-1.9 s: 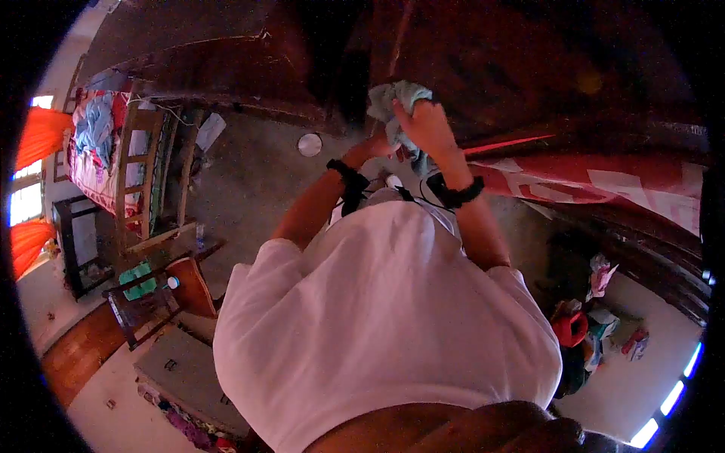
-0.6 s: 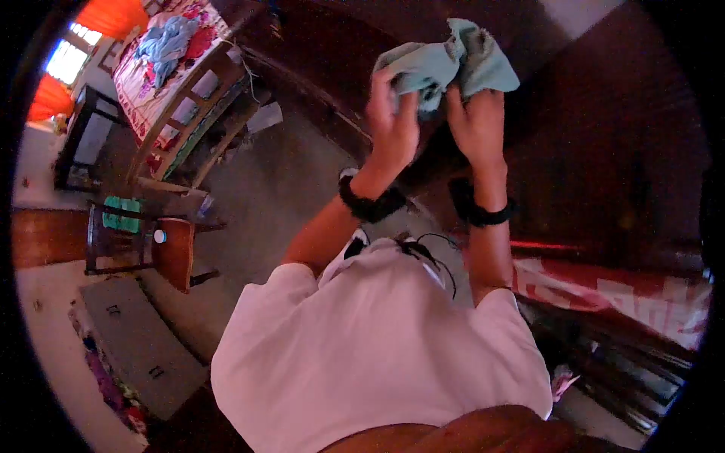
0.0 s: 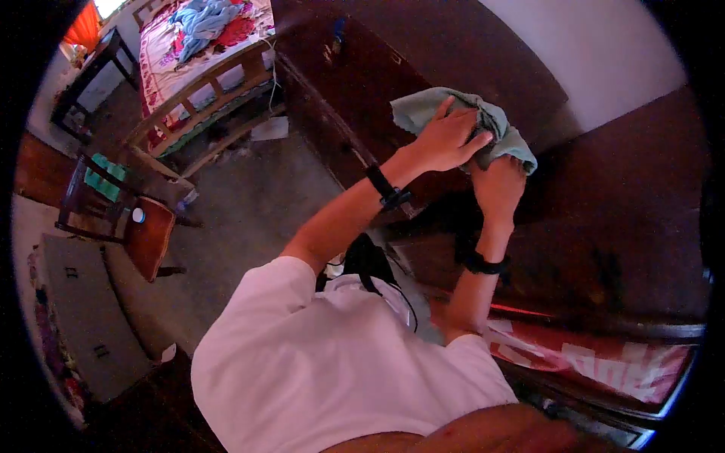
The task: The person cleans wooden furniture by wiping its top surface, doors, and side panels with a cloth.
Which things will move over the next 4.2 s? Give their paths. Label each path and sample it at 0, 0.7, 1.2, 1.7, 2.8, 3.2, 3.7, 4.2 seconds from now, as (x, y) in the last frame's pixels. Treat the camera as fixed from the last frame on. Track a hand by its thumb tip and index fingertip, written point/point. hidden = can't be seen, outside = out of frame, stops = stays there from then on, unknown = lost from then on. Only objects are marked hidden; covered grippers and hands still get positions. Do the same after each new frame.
pale green cleaning cloth: (473, 118) (424, 61) (445, 90) (427, 59) (474, 151) (479, 139) (387, 40) (375, 22)
left hand: (488, 137)/(479, 120) (387, 45)/(397, 36) (402, 67)/(412, 54) (370, 97)/(383, 79) (333, 55)/(341, 45) (338, 36)/(340, 33) (329, 40)/(334, 33) (347, 44)/(356, 32)
right hand: (474, 156)/(498, 148) (411, 75)/(436, 70) (441, 110)/(467, 96) (407, 72)/(436, 64) (486, 144)/(501, 158) (491, 133)/(503, 145) (391, 29)/(402, 35) (370, 19)/(379, 19)

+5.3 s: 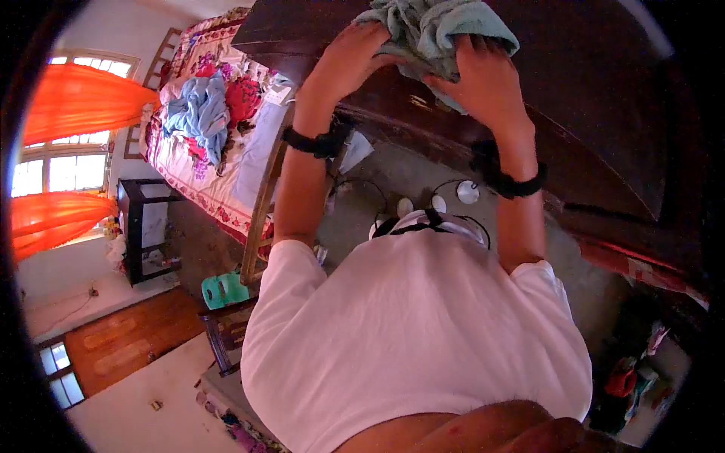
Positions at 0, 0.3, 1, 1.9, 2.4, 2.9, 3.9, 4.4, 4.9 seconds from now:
pale green cleaning cloth: (436, 32) (519, 63) (601, 110) (263, 23) (274, 29) (268, 31) (356, 23) (296, 25) (328, 44)
left hand: (392, 54)/(387, 34) (458, 58)/(466, 47) (550, 123)/(562, 111) (262, 43)/(255, 39) (274, 64)/(254, 45) (271, 77)/(258, 63) (346, 47)/(342, 12) (279, 56)/(274, 25) (308, 84)/(305, 42)
right hand: (431, 71)/(460, 38) (528, 98)/(549, 80) (621, 136)/(641, 135) (273, 57)/(278, 23) (282, 68)/(293, 47) (280, 60)/(278, 43) (352, 57)/(368, 38) (308, 59)/(310, 35) (330, 89)/(340, 61)

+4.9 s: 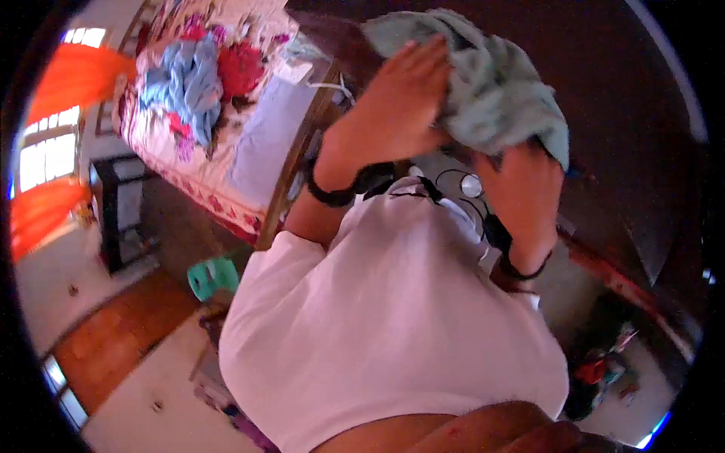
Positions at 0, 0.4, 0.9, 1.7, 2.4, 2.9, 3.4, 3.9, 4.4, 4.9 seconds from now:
pale green cleaning cloth: (487, 85) (449, 49) (442, 67) (335, 211) (252, 260) (276, 182) (272, 200) (247, 280) (270, 272) (259, 289)
left hand: (435, 122)/(451, 64) (412, 87)/(408, 45) (464, 137)/(453, 123) (323, 262)/(324, 255) (245, 276)/(235, 279) (281, 205)/(267, 190) (271, 223)/(257, 209) (253, 287)/(239, 280) (295, 285)/(297, 282) (261, 299)/(263, 299)
right hand: (478, 150)/(497, 118) (449, 112)/(467, 90) (454, 116)/(459, 92) (364, 206)/(366, 193) (251, 249)/(253, 236) (287, 182)/(271, 163) (289, 188)/(267, 176) (259, 277)/(242, 274) (262, 274)/(242, 265) (261, 286)/(243, 277)

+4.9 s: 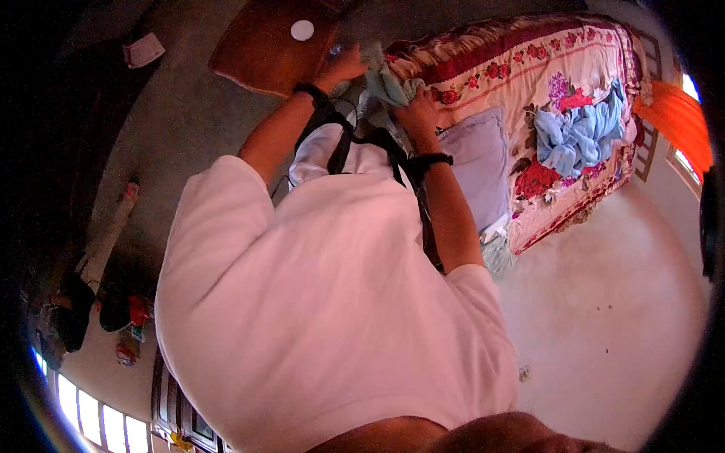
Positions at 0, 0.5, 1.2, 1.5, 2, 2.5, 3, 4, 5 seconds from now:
pale green cleaning cloth: (387, 82) (415, 104) (424, 94) (416, 82) (405, 72) (404, 67) (392, 68) (392, 68) (399, 72)
left hand: (366, 60)/(359, 50) (411, 119)/(410, 89) (436, 106)/(430, 84) (417, 71)/(407, 60) (401, 68)/(402, 60) (390, 83)/(398, 77) (384, 78)/(381, 72) (389, 78)/(393, 79) (398, 77)/(397, 78)
right hand: (395, 107)/(422, 84) (414, 108)/(421, 91) (422, 114)/(424, 95) (428, 107)/(443, 95) (409, 119)/(425, 114) (408, 117)/(422, 111) (408, 116)/(425, 111) (412, 116)/(430, 112) (413, 118)/(431, 115)

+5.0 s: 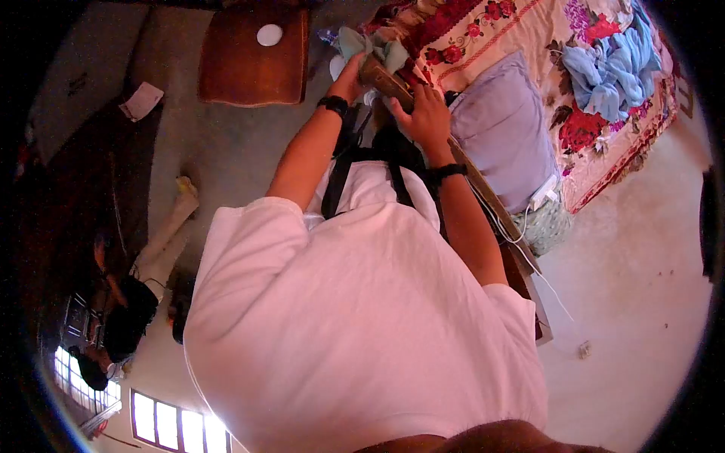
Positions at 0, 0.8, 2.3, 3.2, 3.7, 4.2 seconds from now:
pale green cleaning cloth: (369, 48) (399, 87) (395, 68) (418, 94) (431, 102) (442, 109)
left hand: (369, 54)/(373, 54) (378, 107)/(396, 86) (395, 85)/(391, 58) (435, 113)/(425, 102) (444, 121)/(435, 102) (439, 105)/(429, 102)
right hand: (394, 101)/(418, 89) (439, 78)/(434, 68) (423, 88)/(422, 70) (422, 101)/(418, 89) (441, 119)/(432, 101) (449, 112)/(439, 108)

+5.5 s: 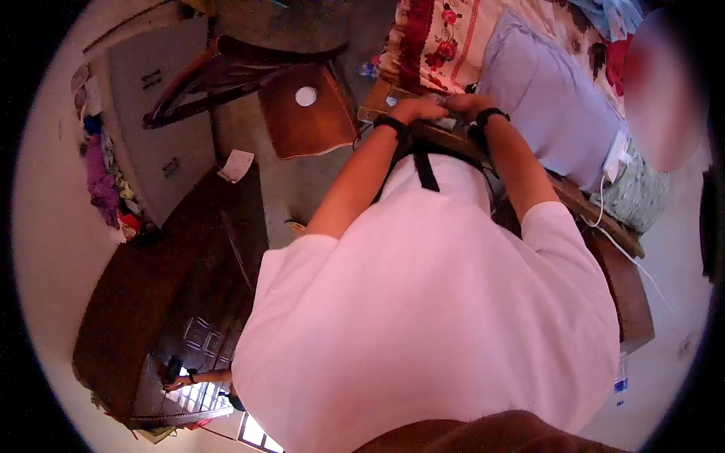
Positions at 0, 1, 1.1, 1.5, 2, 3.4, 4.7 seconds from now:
pale green cleaning cloth: (442, 113) (419, 103) (423, 105) (414, 114) (459, 134) (526, 172) (532, 310)
left hand: (443, 111)/(431, 94) (406, 101)/(416, 90) (416, 106)/(422, 99) (396, 132)/(402, 121) (430, 162)/(460, 151) (498, 176)/(523, 155) (530, 319)/(538, 316)
right hand: (439, 101)/(441, 108) (433, 104)/(437, 104) (438, 105)/(441, 103) (430, 126)/(442, 119) (465, 159)/(484, 141) (506, 187)/(530, 176) (522, 302)/(534, 307)

